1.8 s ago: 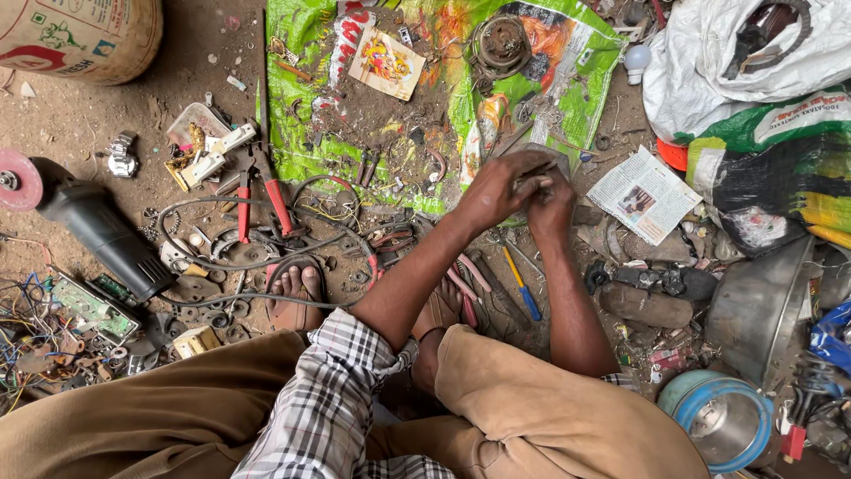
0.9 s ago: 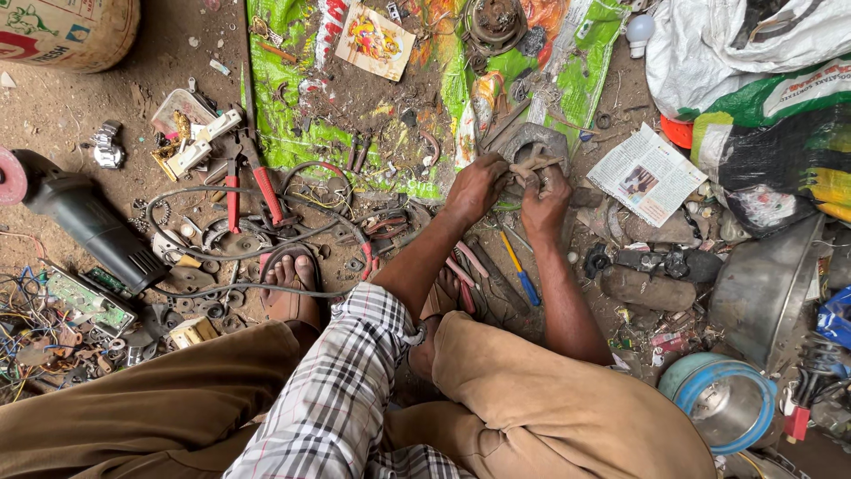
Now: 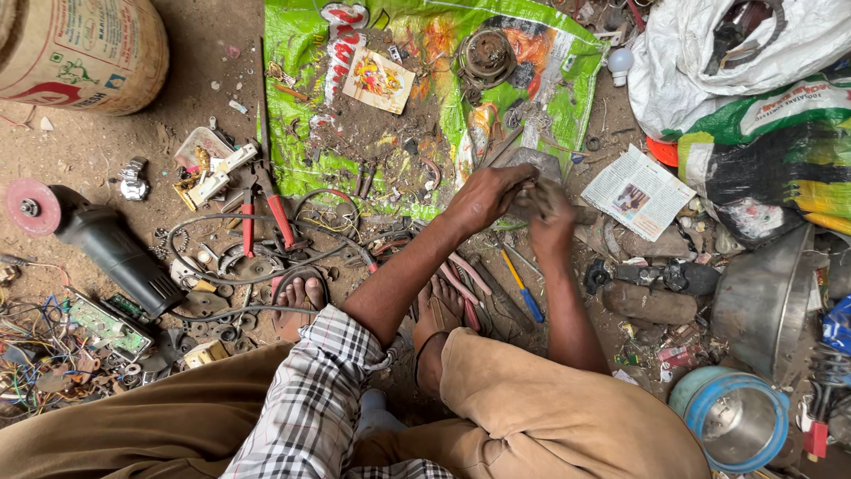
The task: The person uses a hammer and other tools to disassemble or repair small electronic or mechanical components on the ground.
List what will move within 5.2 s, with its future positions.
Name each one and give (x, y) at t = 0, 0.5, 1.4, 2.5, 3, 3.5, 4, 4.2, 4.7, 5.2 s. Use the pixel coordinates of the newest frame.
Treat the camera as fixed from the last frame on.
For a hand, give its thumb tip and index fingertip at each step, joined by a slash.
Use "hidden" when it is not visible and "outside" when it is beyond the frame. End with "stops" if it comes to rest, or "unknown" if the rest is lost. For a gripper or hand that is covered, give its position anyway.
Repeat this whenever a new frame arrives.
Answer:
heavy rusty metal bar (hammer): (504, 294) (504, 294) (504, 294) (504, 294) (504, 294) (504, 294) (506, 265) (583, 269) (586, 207) (567, 196)
small metal component: (529, 186) (528, 180) hidden hidden (495, 226) (477, 216) (491, 219) (498, 212) (514, 183) (508, 181)
left hand: (525, 185)/(534, 174) (521, 201)/(531, 185) (374, 197)/(380, 176) (450, 211)/(452, 200) (493, 233)/(496, 218) (476, 217)/(475, 219) (484, 228)/(490, 209) (497, 219)/(499, 204) (509, 195)/(513, 176) (507, 190)/(511, 178)
right hand: (529, 203)/(529, 183) (549, 277)/(574, 266) (484, 192)/(474, 188) (510, 224)/(513, 205) (499, 236)/(503, 222) (530, 237)/(531, 226) (512, 280)/(518, 264) (558, 258)/(573, 242) (565, 203)/(583, 187) (550, 198)/(570, 185)

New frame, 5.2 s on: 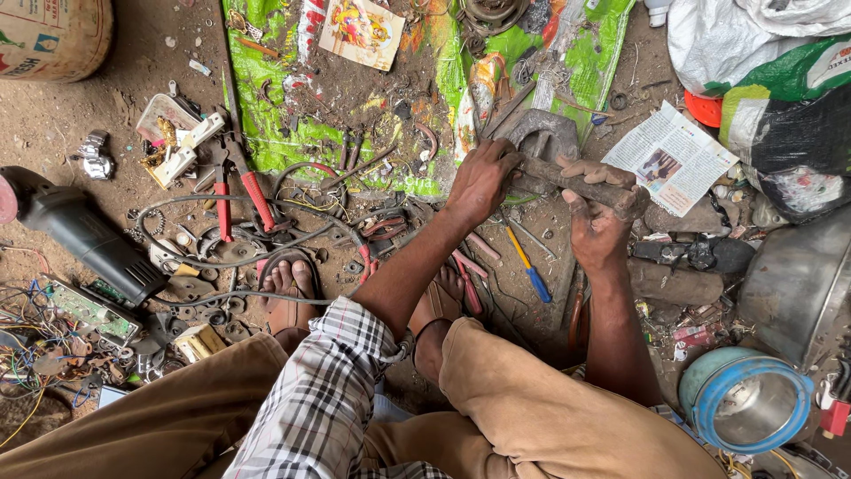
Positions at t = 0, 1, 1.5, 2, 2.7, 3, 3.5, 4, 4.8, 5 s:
heavy rusty metal bar (hammer): (585, 185) (580, 181) (577, 176) (573, 172) (577, 168) (576, 166) (571, 162) (593, 170) (583, 147) (581, 140)
right hand: (564, 191)/(589, 178) (559, 190)/(584, 175) (558, 184)/(580, 166) (553, 182)/(573, 161) (555, 181)/(579, 154) (555, 175)/(576, 153) (556, 169)/(570, 151) (568, 172)/(592, 163) (565, 154)/(583, 139) (565, 146)/(586, 132)

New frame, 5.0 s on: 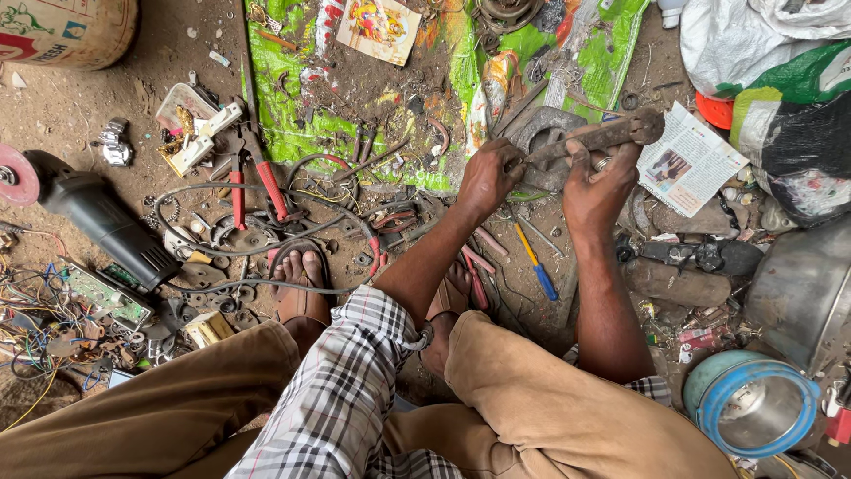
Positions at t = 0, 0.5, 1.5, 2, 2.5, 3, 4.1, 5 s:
heavy rusty metal bar (hammer): (596, 138) (599, 149) (602, 139) (589, 139) (596, 140) (592, 136) (525, 331) (525, 331)
small metal component: (523, 161) (526, 164) (522, 157) (519, 164) (519, 160) (518, 160) (553, 283) outside
left hand: (520, 167)/(520, 159) (524, 171)/(526, 158) (519, 161)/(522, 151) (520, 164)/(520, 158) (520, 162)/(523, 151) (517, 165)/(513, 154) (545, 300)/(558, 259) outside
right hand: (579, 143)/(601, 130) (572, 149)/(596, 135) (587, 142)/(616, 131) (565, 141)/(597, 123) (573, 141)/(596, 125) (570, 143)/(600, 124) (557, 281)/(565, 254) outside

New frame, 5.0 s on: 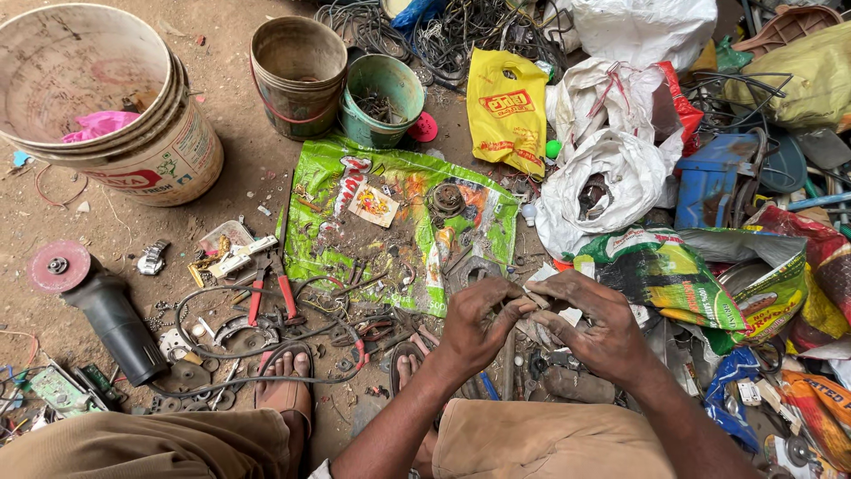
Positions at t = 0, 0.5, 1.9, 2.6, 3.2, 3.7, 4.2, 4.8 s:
small metal component: (529, 297) (536, 301) (530, 273) (439, 233) (440, 247) (441, 272) (443, 274) (453, 286)
pink-handled pliers: (424, 337) (424, 337) hidden (427, 342) (523, 294) (514, 310) (518, 301) (523, 319)
left hand: (528, 306)/(522, 297) (526, 297)/(520, 302) (522, 290)/(526, 266) (435, 238)/(439, 228) (433, 261)/(438, 235) (440, 283)/(442, 261) (445, 286)/(452, 271) (452, 299)/(458, 283)
right hand: (539, 320)/(534, 285) (535, 322)/(533, 294) (529, 292)/(536, 260) (460, 385)/(459, 374) (530, 325)/(513, 310) (527, 352)/(512, 310) (552, 341)/(534, 304) (546, 341)/(542, 325)

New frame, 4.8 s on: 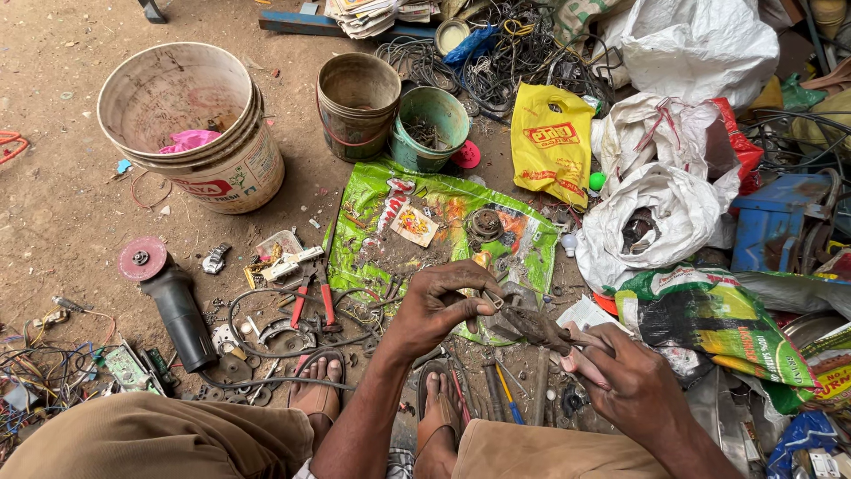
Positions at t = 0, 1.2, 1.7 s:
right hand: (584, 371)/(580, 352) (573, 391)/(561, 373) (576, 386)/(570, 360)

